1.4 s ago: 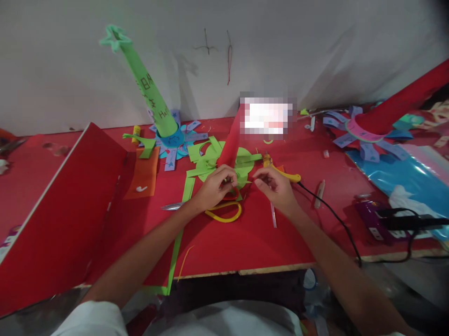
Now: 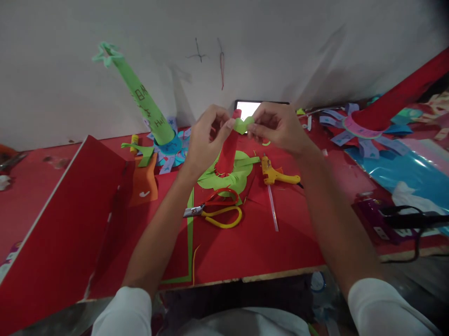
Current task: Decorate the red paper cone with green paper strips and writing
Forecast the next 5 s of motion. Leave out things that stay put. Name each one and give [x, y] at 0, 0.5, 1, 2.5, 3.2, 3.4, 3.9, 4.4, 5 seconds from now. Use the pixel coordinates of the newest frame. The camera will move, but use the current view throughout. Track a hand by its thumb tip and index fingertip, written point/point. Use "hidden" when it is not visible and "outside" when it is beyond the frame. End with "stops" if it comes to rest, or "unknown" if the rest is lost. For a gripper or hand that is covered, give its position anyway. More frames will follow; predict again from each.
small green paper cutout: [243, 125] [239, 126] [237, 125] stops
right hand: [244, 128]/[253, 129] [242, 128]/[248, 129] [239, 126]/[248, 127] [239, 127]/[247, 129] [237, 127]/[246, 129] [236, 128]/[245, 129] [233, 129]/[243, 129] stops

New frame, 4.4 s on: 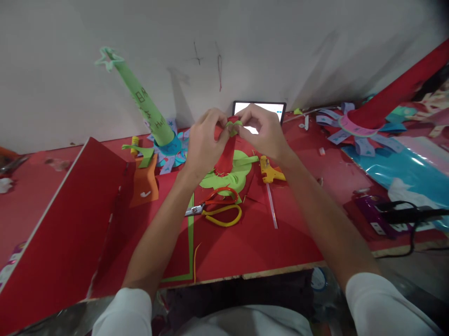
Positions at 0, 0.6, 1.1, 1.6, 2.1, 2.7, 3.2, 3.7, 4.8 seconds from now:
left hand: [238, 124]/[227, 130] [234, 125]/[229, 128] [234, 124]/[228, 128] [233, 125]/[228, 128] [234, 125]/[229, 128] [233, 125]/[227, 127] [238, 120]/[230, 114] [228, 122]/[227, 120] [232, 129]/[236, 124]
right hand: [231, 131]/[242, 129] [230, 130]/[243, 129] [231, 129]/[242, 129] [233, 129]/[244, 130] [232, 129]/[240, 129] [231, 128]/[241, 130] [245, 113]/[250, 117] [239, 117]/[245, 116] [233, 130]/[236, 128]

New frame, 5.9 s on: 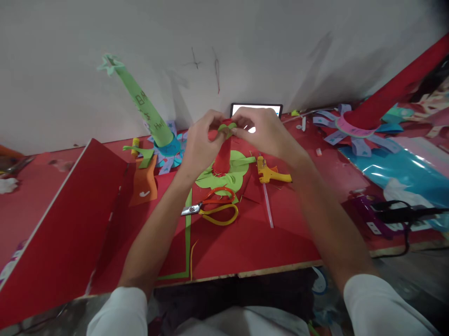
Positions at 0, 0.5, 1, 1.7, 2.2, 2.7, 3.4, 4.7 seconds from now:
left hand: [229, 128]/[227, 126] [232, 128]/[228, 126] [226, 129]/[229, 125] [228, 125]/[232, 126] [225, 129]/[231, 124] [229, 129]/[230, 125] [222, 132]/[230, 124] [218, 132]/[228, 125]

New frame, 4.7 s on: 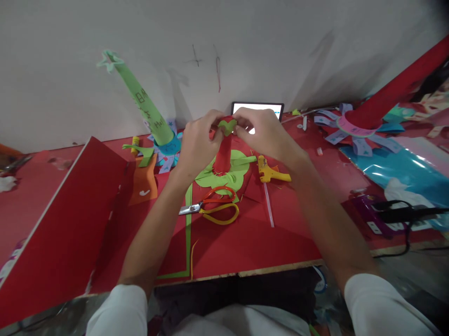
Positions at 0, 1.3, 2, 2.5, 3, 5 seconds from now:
left hand: [219, 131]/[230, 124] [224, 128]/[233, 122] [225, 134]/[235, 120] [228, 129]/[233, 126] [226, 128]/[233, 126] [213, 112]/[222, 118]

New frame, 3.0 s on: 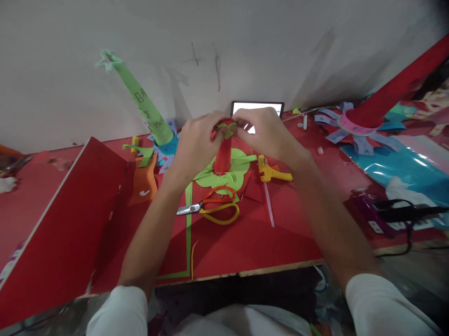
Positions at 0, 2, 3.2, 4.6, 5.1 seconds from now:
left hand: [226, 128]/[233, 125] [213, 112]/[222, 117] [234, 128]/[235, 124] stops
right hand: [227, 129]/[229, 131] [230, 125]/[229, 126] [227, 124]/[227, 123] [237, 114]/[234, 115] [232, 123]/[228, 119]

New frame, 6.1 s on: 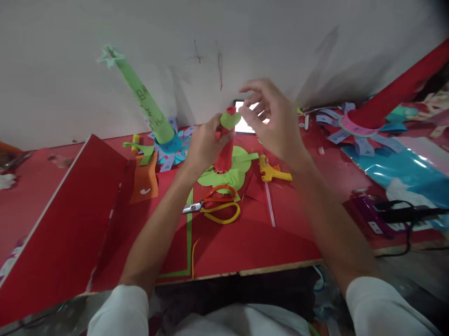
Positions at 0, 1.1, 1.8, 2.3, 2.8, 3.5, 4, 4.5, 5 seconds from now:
right hand: [239, 112]/[238, 100] [263, 159]/[267, 170] [276, 154]/[274, 157] [265, 159]/[263, 163] [255, 163]/[253, 167] [249, 168]/[247, 172] [248, 169]/[246, 174] [248, 169]/[247, 174] [261, 161]/[258, 164]

